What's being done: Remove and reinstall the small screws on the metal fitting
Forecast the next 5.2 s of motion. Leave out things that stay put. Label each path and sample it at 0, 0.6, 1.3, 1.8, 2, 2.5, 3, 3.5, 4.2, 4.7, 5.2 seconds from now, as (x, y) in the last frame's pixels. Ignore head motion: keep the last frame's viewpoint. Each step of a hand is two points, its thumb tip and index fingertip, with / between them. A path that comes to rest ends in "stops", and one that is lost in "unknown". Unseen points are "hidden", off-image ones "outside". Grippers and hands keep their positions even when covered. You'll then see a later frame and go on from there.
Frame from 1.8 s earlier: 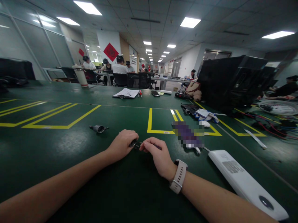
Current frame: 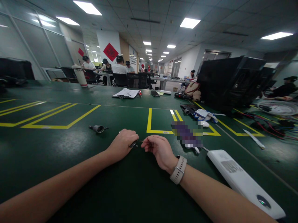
gray cylindrical metal fitting: (133, 144) (133, 143) (131, 136) (119, 144) (111, 168) (100, 206) (103, 179) (106, 154) (130, 170) (131, 176) (128, 179)
purple-handled screwdriver: (146, 142) (146, 142) (156, 138) (162, 133) (163, 134) (151, 147) (160, 177) (154, 199) (173, 206) (154, 219) outside
small metal ring washer: hidden hidden hidden hidden hidden hidden outside outside (132, 184) hidden hidden
left hand: (135, 141)/(135, 145) (134, 141)/(135, 144) (135, 139)/(134, 138) (148, 154)/(141, 154) (142, 180)/(141, 185) outside/(146, 222) unknown
right hand: (148, 138)/(145, 142) (147, 139)/(145, 143) (156, 136)/(154, 139) (161, 131)/(159, 132) (159, 132)/(158, 134) (142, 150)/(142, 145) (147, 173)/(148, 189) (139, 197)/(143, 217) (154, 198)/(148, 211) (138, 208)/(133, 212) (134, 215)/(129, 217)

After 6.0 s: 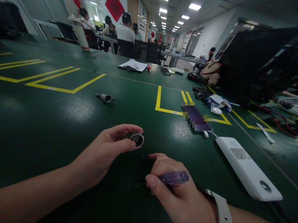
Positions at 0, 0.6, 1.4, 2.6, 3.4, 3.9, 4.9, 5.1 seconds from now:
gray cylindrical metal fitting: (136, 140) (140, 148) (139, 150) (136, 151) (139, 152) (140, 143) (143, 153) (142, 152)
purple-handled screwdriver: (164, 179) (170, 190) (164, 196) (181, 155) (169, 157) (183, 168) (169, 183) (169, 185)
small metal ring washer: (137, 185) (143, 148) hidden hidden hidden hidden hidden hidden
left hand: (141, 141)/(143, 132) (144, 149)/(148, 138) (142, 150)/(148, 141) (141, 150)/(146, 142) (144, 153)/(148, 147) (142, 147)/(145, 134) (143, 151)/(150, 144) (143, 151)/(150, 143)
right hand: (149, 177)/(150, 193) (155, 179)/(147, 180) (147, 177)/(143, 179) (167, 150)/(162, 163) (155, 152)/(152, 163) (169, 160)/(163, 174) (153, 172)/(148, 181) (153, 173)/(149, 181)

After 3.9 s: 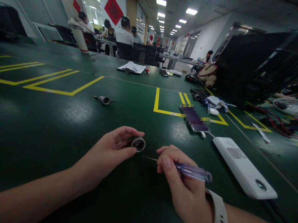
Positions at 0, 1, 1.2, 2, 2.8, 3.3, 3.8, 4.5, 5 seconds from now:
gray cylindrical metal fitting: (138, 144) (141, 153) (140, 153) (136, 139) (129, 108) (129, 111) stops
purple-handled screwdriver: (179, 167) (166, 182) (165, 184) (174, 175) (152, 112) (149, 119) (147, 114) stops
left hand: (140, 148)/(143, 135) (141, 152)/(148, 144) (141, 151)/(148, 143) (140, 144)/(143, 131) (138, 111)/(134, 108) (136, 112)/(132, 114) stops
right hand: (166, 160)/(160, 174) (151, 172)/(146, 180) (150, 173)/(146, 180) (158, 167)/(152, 173) (154, 105)/(148, 109) (142, 117)/(137, 117) (149, 112)/(144, 113) stops

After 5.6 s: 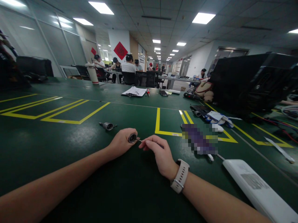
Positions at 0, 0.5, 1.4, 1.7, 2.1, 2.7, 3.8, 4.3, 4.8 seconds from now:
gray cylindrical metal fitting: (132, 138) (133, 140) (135, 143) (135, 144) (135, 144) (133, 139) stops
left hand: (139, 138)/(134, 141) (139, 140)/(135, 142) (138, 142)/(137, 145) (138, 142)/(138, 145) (137, 144)/(137, 146) (138, 141)/(135, 142) stops
right hand: (147, 141)/(142, 146) (148, 141)/(142, 147) (151, 139)/(148, 142) (153, 139)/(149, 141) (154, 140)/(150, 143) (146, 143)/(140, 148) (150, 137)/(146, 140) (151, 138)/(147, 141) (148, 140)/(144, 144)

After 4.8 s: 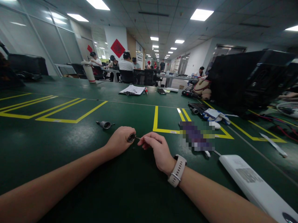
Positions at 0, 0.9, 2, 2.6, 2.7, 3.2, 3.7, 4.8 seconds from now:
right hand: (145, 138)/(141, 141) (147, 136)/(143, 140) (150, 136)/(146, 139) (152, 137)/(149, 141) (152, 137)/(149, 142) (146, 137)/(141, 143) (142, 139)/(137, 145) (142, 141)/(138, 148)

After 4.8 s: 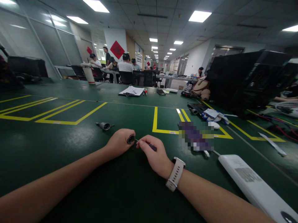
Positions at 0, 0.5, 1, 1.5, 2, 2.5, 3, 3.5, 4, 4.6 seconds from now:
gray cylindrical metal fitting: (131, 139) (131, 141) (131, 142) (131, 141) (131, 141) (131, 140) (132, 142) (132, 141) (131, 140) (127, 132)
purple-handled screwdriver: (148, 144) (147, 139) (149, 142) (148, 139) (148, 140) (150, 140) (151, 140) (154, 141) (154, 140) (151, 134)
left hand: (134, 140)/(131, 142) (134, 141)/(133, 144) (134, 142)/(133, 144) (135, 141)/(133, 143) (133, 141)/(133, 144) (133, 140)/(132, 142) (133, 140)/(133, 143) (132, 140)/(133, 143) (132, 140)/(132, 142) (130, 135)/(129, 134)
right hand: (141, 142)/(137, 148) (148, 136)/(144, 140) (146, 139)/(142, 144) (148, 136)/(144, 141) (148, 137)/(144, 142) (149, 138)/(145, 142) (146, 138)/(142, 142) (151, 138)/(148, 144) (151, 138)/(149, 143) (150, 143)/(146, 133)

